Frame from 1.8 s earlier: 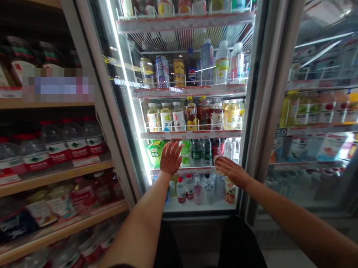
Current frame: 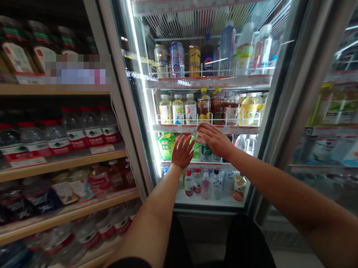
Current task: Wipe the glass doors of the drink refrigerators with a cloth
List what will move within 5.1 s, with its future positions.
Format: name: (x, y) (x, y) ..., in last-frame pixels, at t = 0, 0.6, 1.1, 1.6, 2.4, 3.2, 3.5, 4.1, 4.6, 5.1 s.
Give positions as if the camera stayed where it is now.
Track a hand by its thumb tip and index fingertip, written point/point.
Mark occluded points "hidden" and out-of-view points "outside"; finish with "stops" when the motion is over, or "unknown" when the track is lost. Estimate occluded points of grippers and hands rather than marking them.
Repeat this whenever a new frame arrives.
small pale cleaning cloth: (200, 136) (197, 130) (203, 123) (193, 121) (212, 143) (232, 162) (233, 164) (208, 160) (198, 151) (186, 133)
left hand: (193, 150)/(195, 140) (193, 150)/(195, 140) (193, 150)/(195, 140) (192, 150)/(195, 140) (193, 150)/(195, 140) (192, 150)/(195, 140) (192, 150)/(195, 140) (192, 150)/(195, 140) (178, 144)/(177, 133) (177, 145)/(176, 134)
right hand: (205, 138)/(196, 131) (202, 132)/(193, 126) (206, 130)/(197, 122) (197, 126)/(187, 117) (216, 146)/(208, 140) (236, 169)/(227, 164) (236, 171)/(227, 166) (210, 166)/(203, 162) (199, 158)/(192, 151) (190, 138)/(181, 133)

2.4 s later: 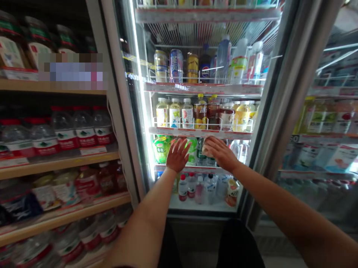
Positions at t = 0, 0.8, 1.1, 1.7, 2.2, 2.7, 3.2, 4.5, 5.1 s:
small pale cleaning cloth: (208, 147) (227, 167) (227, 169) (203, 165) (193, 155) (183, 137) (180, 132) (188, 129) (186, 117)
left hand: (188, 154)/(191, 144) (188, 154)/(191, 144) (188, 154)/(191, 144) (188, 154)/(191, 144) (174, 148)/(173, 137) (173, 149)/(173, 138) (185, 149)/(185, 137) (185, 137)/(193, 126) (188, 132)/(195, 118)
right hand: (211, 151)/(204, 145) (231, 174)/(222, 169) (231, 176)/(222, 171) (206, 171)/(198, 166) (195, 162)/(188, 155) (187, 142)/(178, 137) (185, 141)/(175, 129) (212, 144)/(217, 127) (212, 144)/(216, 126)

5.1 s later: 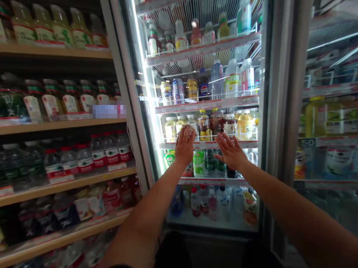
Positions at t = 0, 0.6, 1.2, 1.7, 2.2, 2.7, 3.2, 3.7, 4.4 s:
small pale cleaning cloth: (189, 132) (191, 140) (196, 152) (177, 143) (184, 151) (175, 144) (195, 157) (188, 147) (193, 152)
left hand: (192, 145)/(196, 132) (191, 149)/(198, 139) (189, 159)/(200, 152) (180, 155)/(184, 143) (180, 159)/(189, 150) (178, 158)/(184, 146) (188, 163)/(197, 153) (189, 159)/(197, 149) (191, 163)/(198, 152)

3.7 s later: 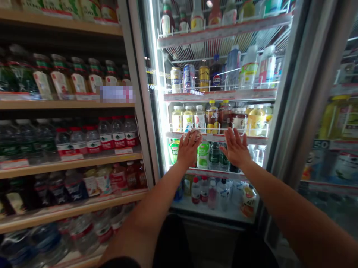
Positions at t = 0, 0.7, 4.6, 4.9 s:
small pale cleaning cloth: (195, 137) (200, 143) hidden (200, 148)

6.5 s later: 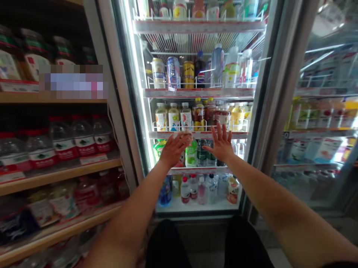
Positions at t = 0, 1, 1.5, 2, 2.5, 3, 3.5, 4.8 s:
small pale cleaning cloth: (185, 138) (173, 135) (186, 147) (183, 144) (178, 137) (189, 146) (185, 145) (188, 117)
left hand: (181, 148)/(192, 140) (177, 149)/(185, 138) (180, 155)/(190, 147) (180, 155)/(189, 145) (179, 152)/(188, 141) (183, 155)/(194, 146) (182, 156)/(192, 147) (186, 130)/(195, 119)

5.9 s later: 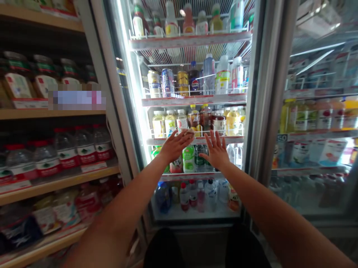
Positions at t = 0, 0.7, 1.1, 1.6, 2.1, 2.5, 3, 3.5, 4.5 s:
small pale cleaning cloth: (187, 136) (188, 137) (198, 131) (204, 145) (209, 126) (202, 130) (212, 118) (211, 133) (210, 131)
left hand: (180, 141)/(191, 132) (183, 146)/(193, 135) (200, 143)/(196, 127) (180, 149)/(181, 138) stops

